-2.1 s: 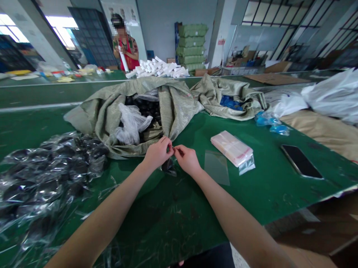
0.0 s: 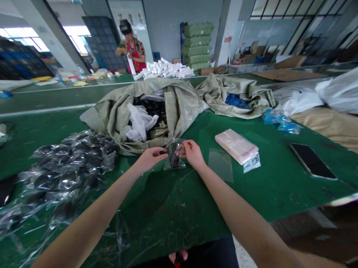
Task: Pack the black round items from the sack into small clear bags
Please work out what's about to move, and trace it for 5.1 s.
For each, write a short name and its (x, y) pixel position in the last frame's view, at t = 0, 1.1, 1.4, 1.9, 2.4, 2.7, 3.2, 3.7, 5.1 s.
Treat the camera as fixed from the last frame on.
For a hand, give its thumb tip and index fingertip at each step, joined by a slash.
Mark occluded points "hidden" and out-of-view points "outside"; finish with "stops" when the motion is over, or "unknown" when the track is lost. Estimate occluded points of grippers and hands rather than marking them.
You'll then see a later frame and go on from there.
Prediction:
left hand: (169, 156)/(167, 153) (163, 154)/(162, 154) (161, 149)/(158, 146) (163, 151)/(162, 151) (160, 145)/(162, 152) (164, 152)/(163, 150) (165, 156)/(164, 151) (167, 160)/(166, 152) (167, 161)/(167, 159)
right hand: (184, 142)/(183, 143) (177, 150)/(178, 149) (178, 150)/(178, 149) (179, 149)/(179, 148) (181, 144)/(179, 149) (178, 151)/(179, 149) (179, 152)/(183, 146) (180, 154)/(182, 147) (178, 158)/(180, 150)

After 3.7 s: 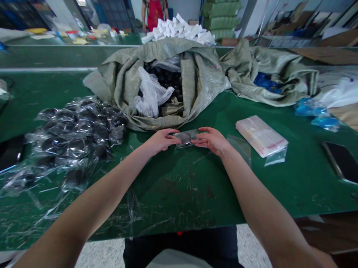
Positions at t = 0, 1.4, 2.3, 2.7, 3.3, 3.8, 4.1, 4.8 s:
black round item in a clear bag: (186, 138) (185, 139) (184, 136) (185, 133) (183, 134) (100, 119) hidden hidden
small clear plastic bag: (240, 150) (240, 150) (240, 150) (240, 150) (240, 150) (240, 150) (240, 150) (233, 149)
left hand: (181, 142)/(180, 133) (181, 143)/(180, 140) (180, 137)/(176, 138) (181, 134)/(176, 136) (183, 137)/(174, 137) (103, 117)/(104, 117) (160, 108)/(160, 110) (187, 119)/(183, 109)
right hand: (196, 136)/(199, 129) (193, 141)/(197, 133) (192, 137)/(192, 133) (191, 134)/(192, 135) (191, 136)/(191, 136) (189, 134)/(188, 135) (201, 124)/(198, 125) (232, 149)/(231, 150)

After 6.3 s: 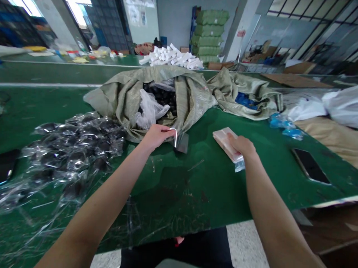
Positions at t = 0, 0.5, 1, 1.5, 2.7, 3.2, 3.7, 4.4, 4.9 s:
small clear plastic bag: (180, 141) (183, 141) (184, 139) (181, 138) (182, 142) (183, 140) (183, 143) (188, 131) (186, 135)
left hand: (177, 132)/(176, 134) (180, 134)/(179, 133) (182, 135)/(184, 133) (178, 135)/(181, 132) (182, 131)/(175, 135) (185, 136)/(184, 136) (186, 132)/(184, 133) (181, 131)/(183, 134) (181, 136)/(177, 143)

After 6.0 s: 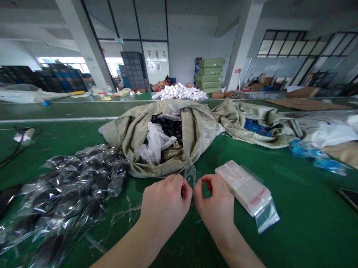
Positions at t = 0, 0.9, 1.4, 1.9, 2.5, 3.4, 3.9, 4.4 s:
small clear plastic bag: (191, 177) (188, 178) (186, 177) (187, 180) (184, 177) (178, 173) (171, 176) (159, 181)
left hand: (182, 182)/(179, 192) (178, 179)/(176, 187) (179, 178)/(179, 181) (175, 178)/(176, 180) (174, 173)/(173, 179) (172, 176)/(168, 184) (170, 178)/(165, 181) (158, 179)/(150, 195)
right hand: (201, 181)/(201, 184) (198, 182)/(198, 184) (194, 185)/(188, 182) (197, 186)/(193, 184) (191, 184)/(191, 182) (189, 180)/(183, 174) unknown

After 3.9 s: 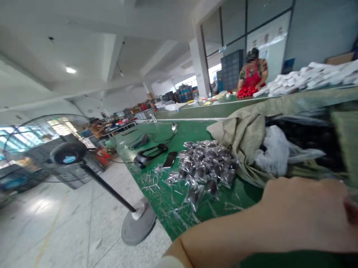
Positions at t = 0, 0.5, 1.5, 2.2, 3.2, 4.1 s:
black round item: (357, 257) (357, 257) (357, 257) outside outside outside
left hand: outside/(338, 214) outside/(344, 224) (357, 228)/(350, 227) outside outside outside

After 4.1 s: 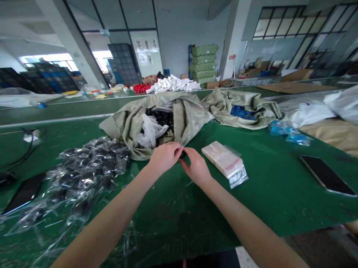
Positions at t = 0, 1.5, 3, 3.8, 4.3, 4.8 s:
black round item: (182, 154) (180, 153) (180, 151) (175, 153) (171, 154) (169, 152)
small clear plastic bag: (182, 154) (181, 143) (179, 151) (175, 154) (173, 157) (170, 153)
left hand: (182, 148)/(179, 153) (179, 153)/(180, 154) (176, 149)/(177, 151) (169, 150)/(172, 151) (164, 149)/(164, 151) (161, 142)/(164, 144)
right hand: (183, 159)/(180, 149) (184, 149)/(187, 149) (183, 145)/(182, 148) (177, 150)/(176, 153) (176, 146)/(179, 149) (175, 142)/(178, 146)

